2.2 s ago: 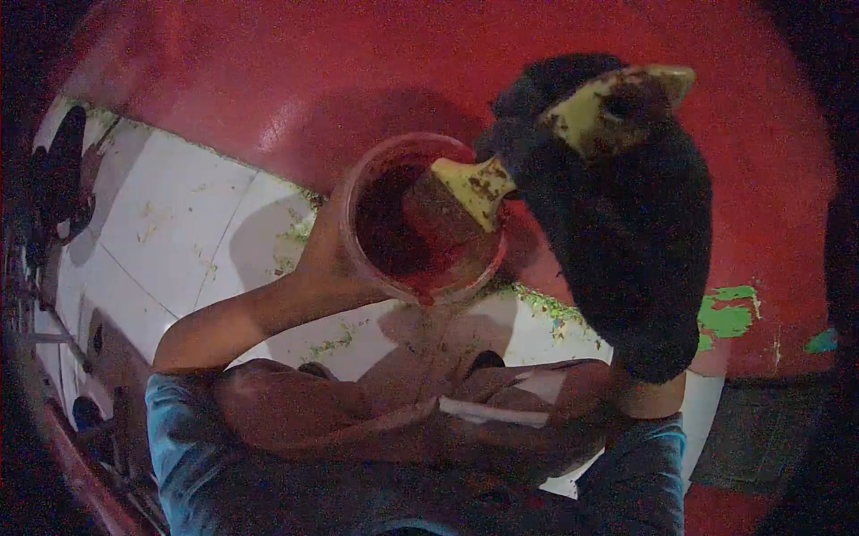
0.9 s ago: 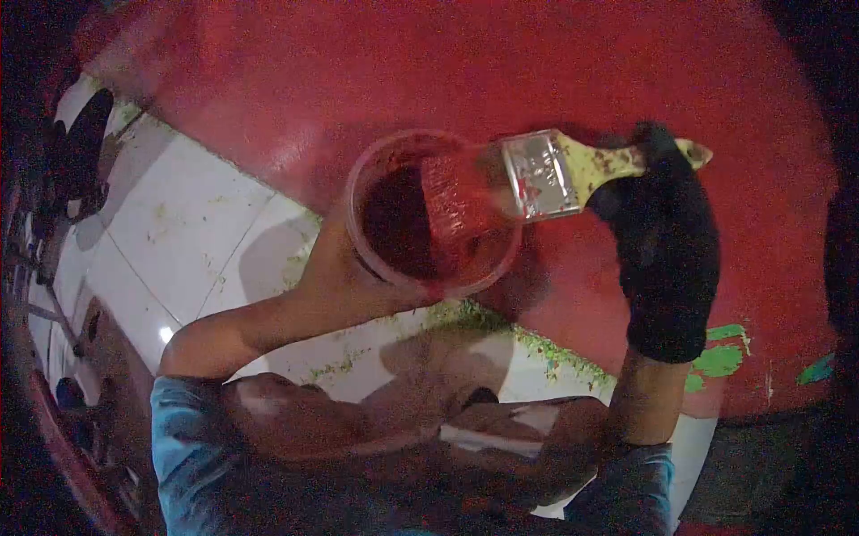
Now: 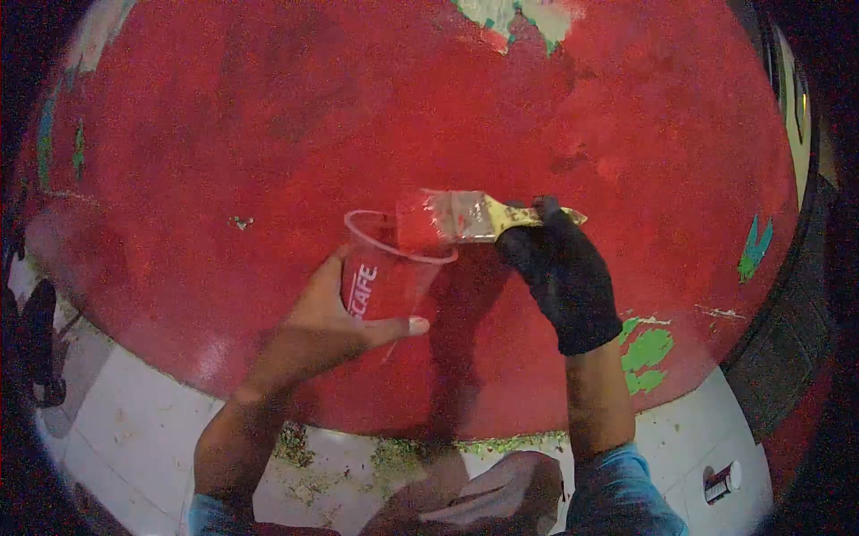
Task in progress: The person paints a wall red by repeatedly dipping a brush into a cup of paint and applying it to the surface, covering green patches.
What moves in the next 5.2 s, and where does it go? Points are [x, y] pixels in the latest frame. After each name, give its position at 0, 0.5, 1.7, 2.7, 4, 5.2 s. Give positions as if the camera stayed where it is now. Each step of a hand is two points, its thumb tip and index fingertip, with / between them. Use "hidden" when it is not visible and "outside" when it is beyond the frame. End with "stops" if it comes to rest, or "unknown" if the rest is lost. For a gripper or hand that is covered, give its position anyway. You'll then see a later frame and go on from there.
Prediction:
clear plastic cup of red paint: [389, 275] [384, 299] [351, 344] stops
paintbrush with yellow handle: [490, 217] [595, 118] [590, 8] outside [581, 86] [619, 35]
left hand: [424, 326]/[385, 254] [409, 358]/[364, 275] [368, 408]/[343, 305] [365, 404]/[342, 311] [376, 412]/[346, 310] [369, 407]/[343, 307]
right hand: [549, 217]/[527, 205] [625, 124]/[617, 123] [621, 1]/outside outside [618, 98]/[616, 84] [653, 41]/[646, 33]

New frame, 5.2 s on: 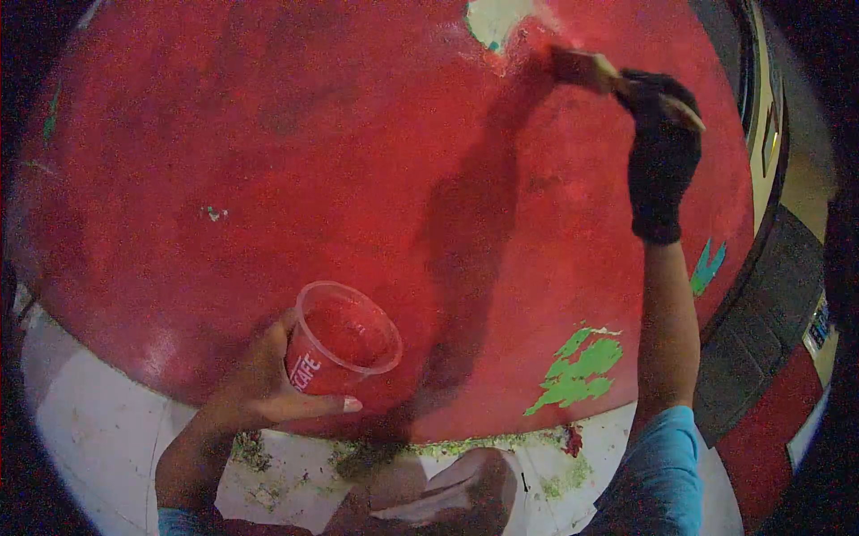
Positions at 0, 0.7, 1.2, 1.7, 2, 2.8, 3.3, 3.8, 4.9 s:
clear plastic cup of red paint: [340, 347] [347, 350] [346, 349] [351, 348] [351, 344] [362, 354] [378, 368] [384, 372] [377, 349]
paintbrush with yellow handle: [615, 80] [592, 20] [585, 65] [491, 228] [572, 159] [470, 293] [446, 322] [414, 351] [450, 283]
left hand: [359, 410]/[326, 310] [363, 411]/[320, 313] [366, 415]/[319, 310] [370, 414]/[332, 311] [368, 410]/[328, 313] [384, 398]/[337, 315] [392, 417]/[359, 337] [394, 418]/[373, 341] [401, 404]/[353, 318]
right hand: [644, 91]/[640, 82] [606, 35]/[597, 20] [602, 81]/[596, 70] [518, 250]/[509, 242] [586, 185]/[583, 173] [528, 261]/[518, 258] [470, 292]/[470, 264] [418, 313]/[416, 305] [478, 281]/[484, 251]

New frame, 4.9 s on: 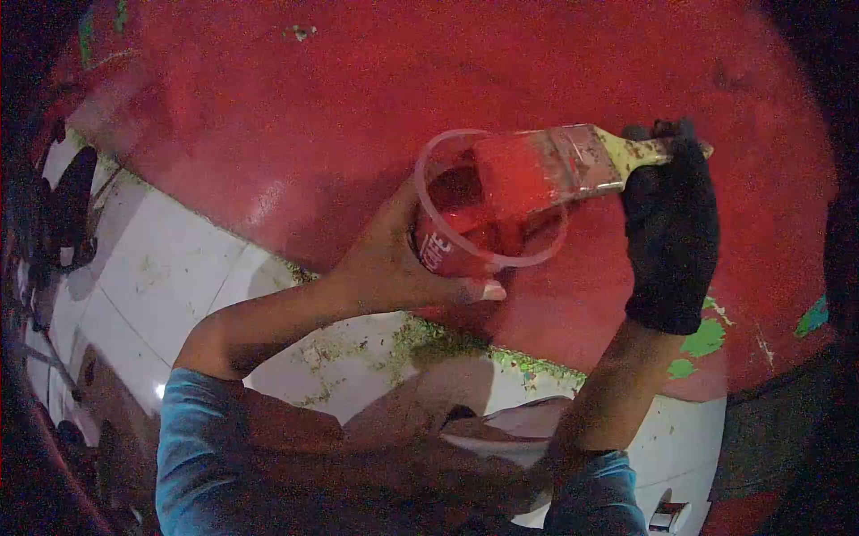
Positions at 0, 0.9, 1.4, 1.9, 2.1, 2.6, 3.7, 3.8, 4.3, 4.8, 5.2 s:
clear plastic cup of red paint: [483, 212] [436, 167] [451, 181] [434, 171] [432, 173] [425, 173] [437, 179] [439, 177] [443, 177] [440, 166] [372, 98]
paintbrush with yellow handle: [604, 157] [570, 140] [775, 163] [775, 147] [801, 160] hidden hidden hidden hidden [674, 227] [523, 264]
left hand: [490, 301]/[461, 162] [475, 250]/[409, 140] [481, 272]/[423, 148] [459, 256]/[397, 146] [454, 258]/[395, 144] [440, 255]/[385, 146] [458, 266]/[400, 146] [462, 264]/[406, 148] [473, 263]/[410, 156] [464, 245]/[418, 150] [411, 176]/[376, 97]
right hand: [644, 167]/[656, 132] [625, 159]/[599, 148] [775, 190]/[773, 193] [783, 178]/[796, 175] [815, 189]/[816, 184] unknown

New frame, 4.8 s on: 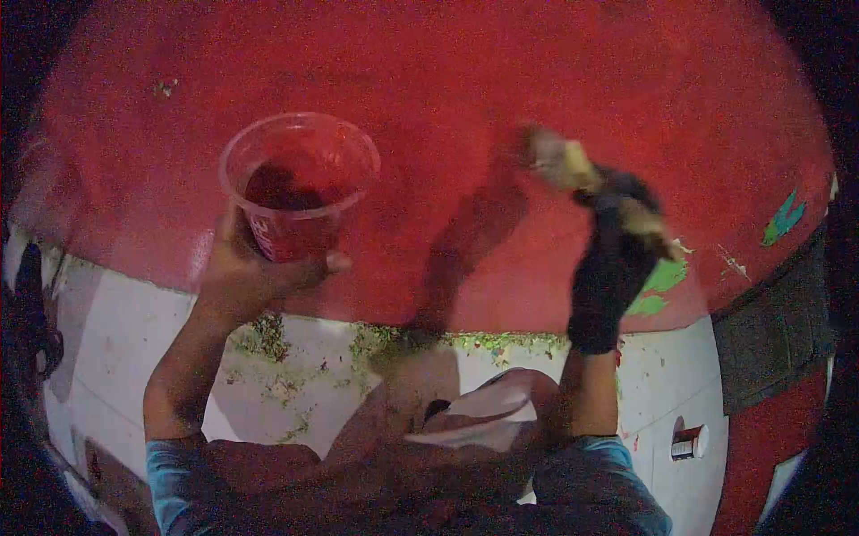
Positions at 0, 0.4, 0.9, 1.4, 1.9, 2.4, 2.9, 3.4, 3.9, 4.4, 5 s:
clear plastic cup of red paint: [298, 188] [209, 148] [184, 188] [189, 197] [219, 222] [225, 231] [220, 237] [210, 240] [201, 247] [203, 237] [175, 280]
paintbrush with yellow handle: [584, 174] [414, 261] [442, 227] [379, 286] [432, 283] [495, 260] [443, 266] [411, 277] [393, 285] [333, 316] [338, 298]
left hand: [338, 262]/[280, 177] [260, 212]/[218, 142] [197, 199]/[180, 174] [170, 207]/[146, 172] [194, 196]/[165, 153] [209, 189]/[174, 138] [210, 193]/[172, 131] [196, 200]/[157, 127] [207, 225]/[160, 142] [186, 200]/[135, 140] [264, 305]/[180, 219]
right hand: [593, 201]/[597, 189] [430, 290]/[427, 289] [441, 257]/[443, 238] [400, 301]/[385, 297] [440, 310]/[428, 293] [485, 298]/[491, 266] [443, 304]/[441, 272] [414, 315]/[403, 302] [400, 324]/[393, 306] [345, 349]/[327, 318] [352, 324]/[337, 309]

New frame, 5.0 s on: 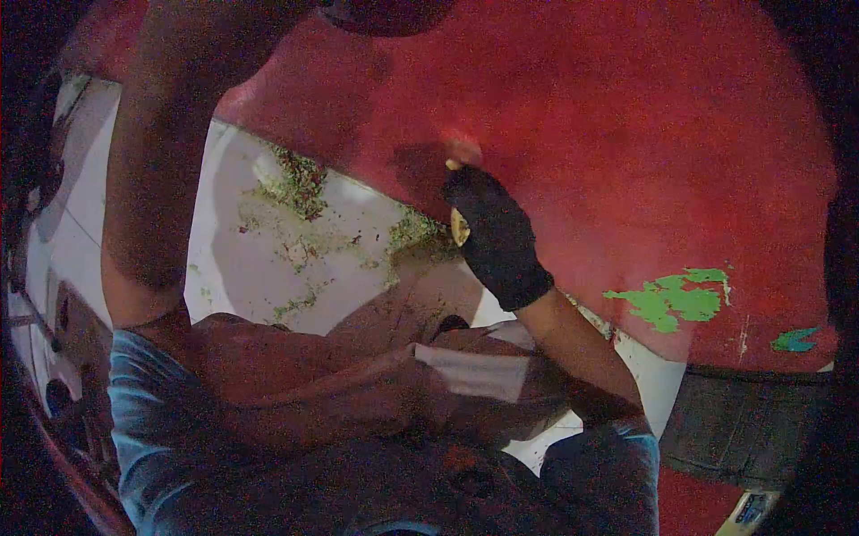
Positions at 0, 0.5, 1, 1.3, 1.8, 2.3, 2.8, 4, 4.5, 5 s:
clear plastic cup of red paint: [387, 13] [397, 3] [397, 10] outside outside outside [240, 10] outside [459, 62] [470, 119]
paintbrush with yellow handle: [455, 177] [466, 145] [457, 144] [410, 165] [569, 97] [410, 116] [356, 103] outside [692, 35] [614, 58]
left hand: [624, 170]/outside outside outside outside outside [314, 17]/outside outside outside [452, 173]/[435, 12] [455, 205]/[463, 52]
right hand: [460, 213]/[449, 188] [477, 175]/[464, 159] [455, 183]/[443, 166] [430, 190]/[410, 172] [546, 140]/[542, 125] [399, 172]/[390, 157] [365, 127]/[353, 117] outside unknown

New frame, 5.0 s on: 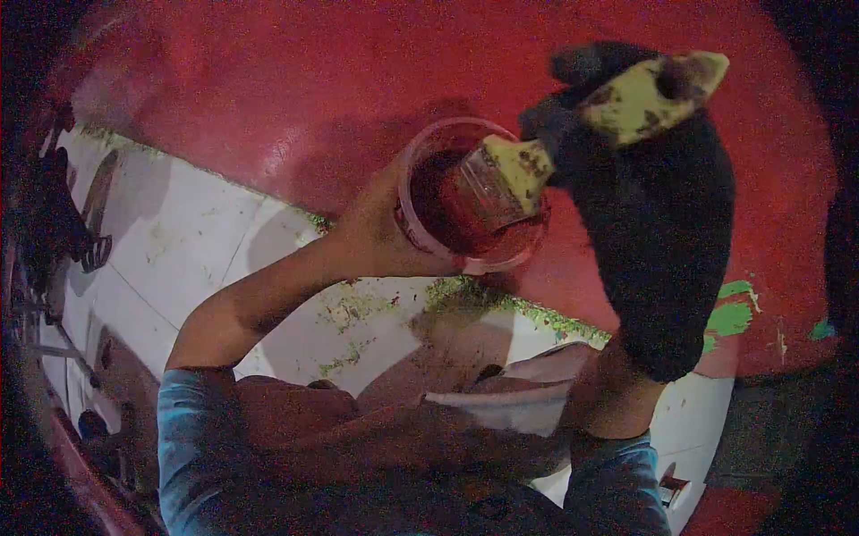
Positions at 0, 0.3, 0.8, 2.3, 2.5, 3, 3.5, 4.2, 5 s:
clear plastic cup of red paint: [470, 197] [457, 199] [456, 192] [335, 57] [298, 46] [229, 42] [169, 46] [129, 64] [150, 49]
paintbrush with yellow handle: [537, 158] [515, 165] [501, 158] outside outside outside outside outside outside
left hand: [466, 272]/[456, 137] [460, 287]/[459, 139] [472, 266]/[463, 132] [373, 127]/[329, 41] [324, 95]/[296, 41] [252, 75]/[219, 37] [198, 63]/[172, 39] [159, 71]/[128, 61] [183, 65]/[148, 39]
right hand: [568, 132]/[569, 79] [514, 138]/[521, 90] [503, 128]/[519, 81] [576, 16]/[567, 6] outside unknown

